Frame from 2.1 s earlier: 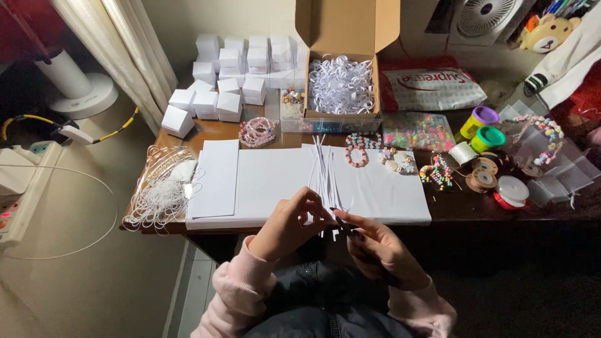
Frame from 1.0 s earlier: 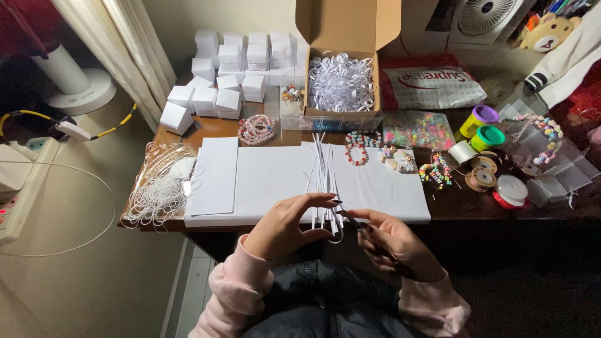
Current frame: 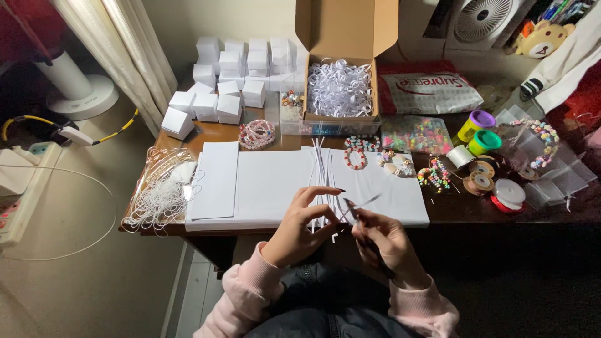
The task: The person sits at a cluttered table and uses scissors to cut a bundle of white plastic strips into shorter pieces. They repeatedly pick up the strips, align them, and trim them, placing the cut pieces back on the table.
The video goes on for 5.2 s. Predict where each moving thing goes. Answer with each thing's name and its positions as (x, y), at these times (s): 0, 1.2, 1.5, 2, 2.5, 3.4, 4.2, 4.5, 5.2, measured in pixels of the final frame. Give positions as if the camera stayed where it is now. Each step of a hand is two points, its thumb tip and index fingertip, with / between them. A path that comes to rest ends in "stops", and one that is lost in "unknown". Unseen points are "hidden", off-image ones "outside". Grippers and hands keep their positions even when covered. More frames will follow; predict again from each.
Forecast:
black-handled scissors: (366, 233) (401, 225) (387, 223) (379, 216) (441, 206) (386, 225) (374, 224) (368, 236) (354, 246)
thin white strip: (355, 207) (390, 200) (374, 200) (364, 204) (349, 114) hidden hidden hidden hidden
thin white strip: hidden hidden hidden hidden hidden hidden (315, 182) (335, 190) (337, 225)
left hand: (342, 226)/(336, 226) (371, 139)/(363, 137) (370, 207)/(372, 205) (363, 205)/(365, 204) (354, 113)/(355, 117) (320, 197)/(310, 186) (315, 184)/(310, 175) (327, 196)/(325, 179) (334, 228)/(327, 229)
right hand: (359, 226)/(356, 212) (400, 213)/(395, 195) (384, 216)/(380, 197) (374, 217)/(371, 196) (439, 209)/(446, 190) (387, 216)/(384, 199) (375, 220)/(370, 205) (368, 227)/(354, 205) (353, 234)/(343, 218)

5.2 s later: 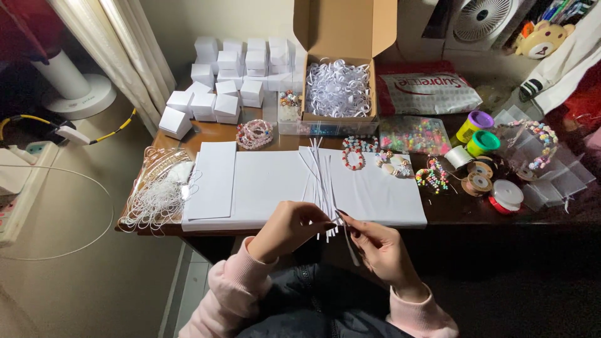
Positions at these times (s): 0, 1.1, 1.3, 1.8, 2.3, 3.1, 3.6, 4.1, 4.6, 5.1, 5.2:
black-handled scissors: (353, 244) (360, 229) (365, 231) (356, 230) (347, 235) (351, 246) (382, 227) (444, 221) (421, 227) (384, 228) (385, 228)
thin white strip: (336, 223) (338, 216) (342, 212) (343, 219) (336, 217) (333, 233) (336, 225) (323, 131) hidden hidden hidden
left hand: (333, 226)/(326, 228) (329, 208)/(328, 196) (335, 224)/(327, 206) (341, 217)/(337, 222) (325, 213)/(327, 225) (330, 230)/(326, 234) (328, 233)/(323, 231) (324, 123)/(322, 133) (305, 129)/(307, 117) (336, 232)/(328, 206) (339, 240)/(332, 209)
right hand: (352, 233)/(342, 217) (357, 220)/(346, 202) (364, 215)/(351, 193) (358, 218)/(347, 194) (349, 225)/(335, 204) (347, 230)/(331, 213) (378, 218)/(375, 202) (445, 212)/(453, 194) (420, 216)/(423, 198) (384, 221)/(379, 205) (383, 221)/(379, 206)

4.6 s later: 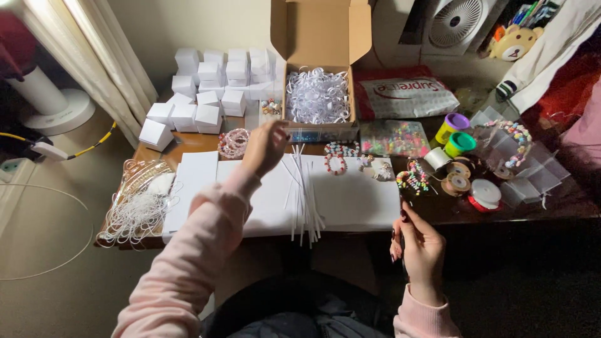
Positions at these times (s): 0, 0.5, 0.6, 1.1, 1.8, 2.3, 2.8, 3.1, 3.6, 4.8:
black-handled scissors: (403, 230) (367, 232) (368, 232) (363, 233) (353, 250) (322, 244) (319, 244) (334, 236) (362, 227) (324, 227)
thin white strip: hidden hidden hidden hidden (302, 204) (319, 212) (321, 211) (332, 210) (273, 211) (304, 212)
left hand: (288, 137)/(289, 125) (321, 239)/(312, 212) (324, 247)/(316, 216) (317, 235)/(317, 224) (289, 211)/(293, 214) (286, 226)/(293, 227) (291, 228)/(293, 236) (288, 229)/(288, 237) (259, 210)/(259, 216) (292, 205)/(284, 219)
right hand: (402, 219)/(403, 202) (366, 226)/(362, 210) (366, 226)/(362, 211) (363, 227)/(357, 212) (348, 240)/(337, 221) (320, 233)/(311, 211) (318, 237)/(309, 222) (331, 230)/(327, 210) (358, 227)/(350, 205) (313, 226)/(300, 212)

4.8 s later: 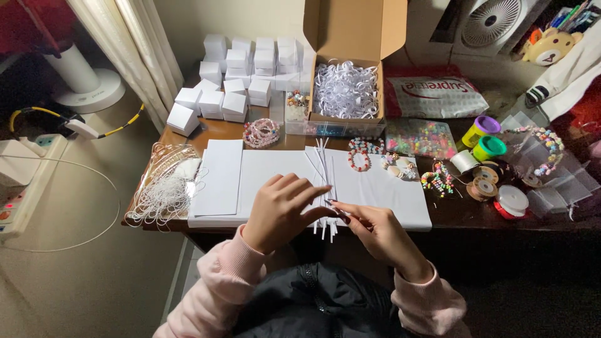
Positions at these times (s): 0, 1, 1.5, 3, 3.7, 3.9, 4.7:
black-handled scissors: (349, 221) (337, 222) (337, 224) (428, 215) (403, 217) (386, 218) (380, 223)
thin white strip: (332, 205) (328, 202) (328, 210) (333, 68) hidden hidden hidden
left hand: (322, 196)/(312, 210) (328, 199)/(332, 196) (324, 204)/(327, 205) (324, 69)/(324, 67) (313, 93)/(324, 86) (321, 177)/(323, 166) (331, 175)/(329, 175)
right hand: (339, 219)/(326, 205) (343, 215)/(338, 198) (339, 219)/(336, 198) (430, 216)/(433, 200) (405, 220)/(407, 203) (387, 218)/(386, 200) (380, 220)/(376, 201)

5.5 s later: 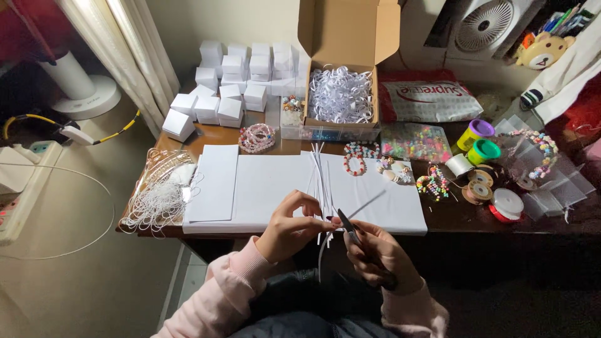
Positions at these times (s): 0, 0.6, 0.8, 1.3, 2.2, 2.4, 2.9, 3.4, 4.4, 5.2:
black-handled scissors: (357, 240) (360, 232) (353, 233) (345, 235) (347, 231) (347, 233) (439, 226) (354, 234) (352, 227) (344, 227)
thin white strip: (336, 225) (342, 210) (338, 213) (337, 213) (332, 216) (333, 217) (314, 194) (325, 218) (332, 202) (341, 202)
left hand: (332, 225)/(335, 227) (324, 215)/(329, 219) (334, 209)/(338, 215) (330, 209)/(329, 215) (327, 214)/(327, 221) (329, 215)/(325, 223) (306, 201)/(305, 205) (319, 211)/(313, 214) (337, 221)/(335, 200) (324, 206)/(326, 207)
right hand: (359, 234)/(345, 222) (361, 223)/(346, 199) (353, 223)/(340, 200) (345, 226)/(334, 202) (345, 229)/(341, 212) (347, 228)/(339, 213) (444, 208)/(449, 195) (349, 234)/(332, 214) (354, 217)/(341, 199) (342, 219)/(336, 203)

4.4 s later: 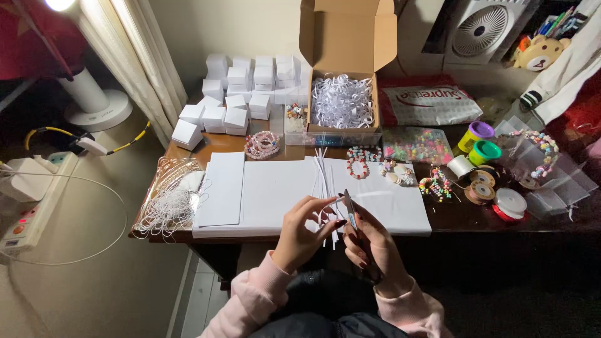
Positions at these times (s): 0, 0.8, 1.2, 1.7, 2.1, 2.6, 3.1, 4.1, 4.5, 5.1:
black-handled scissors: (356, 227) (348, 227) (394, 225) (341, 225) (343, 222) (370, 113) (387, 143) (370, 250) (369, 249) (339, 236)
thin white strip: (335, 203) (344, 202) (320, 190) (316, 195) (326, 204) (359, 96) hidden hidden hidden hidden
thin white strip: hidden hidden hidden hidden hidden hidden hidden (319, 200) (312, 197) (303, 199)
left hand: (341, 221)/(338, 200) (328, 206)/(329, 208) (299, 194)/(300, 195) (306, 195)/(305, 196) (317, 203)/(316, 200) (309, 214)/(310, 206) (304, 214)/(303, 205) (317, 242)/(317, 213) (307, 210)/(308, 205) (289, 205)/(305, 195)
right hand: (358, 217)/(344, 200) (346, 219)/(339, 205) (397, 203)/(402, 188) (339, 222)/(336, 192) (342, 217)/(331, 202) (370, 110)/(364, 94) (390, 143)/(386, 126) (370, 249)/(357, 238) (368, 248)/(356, 236) (337, 228)/(317, 207)

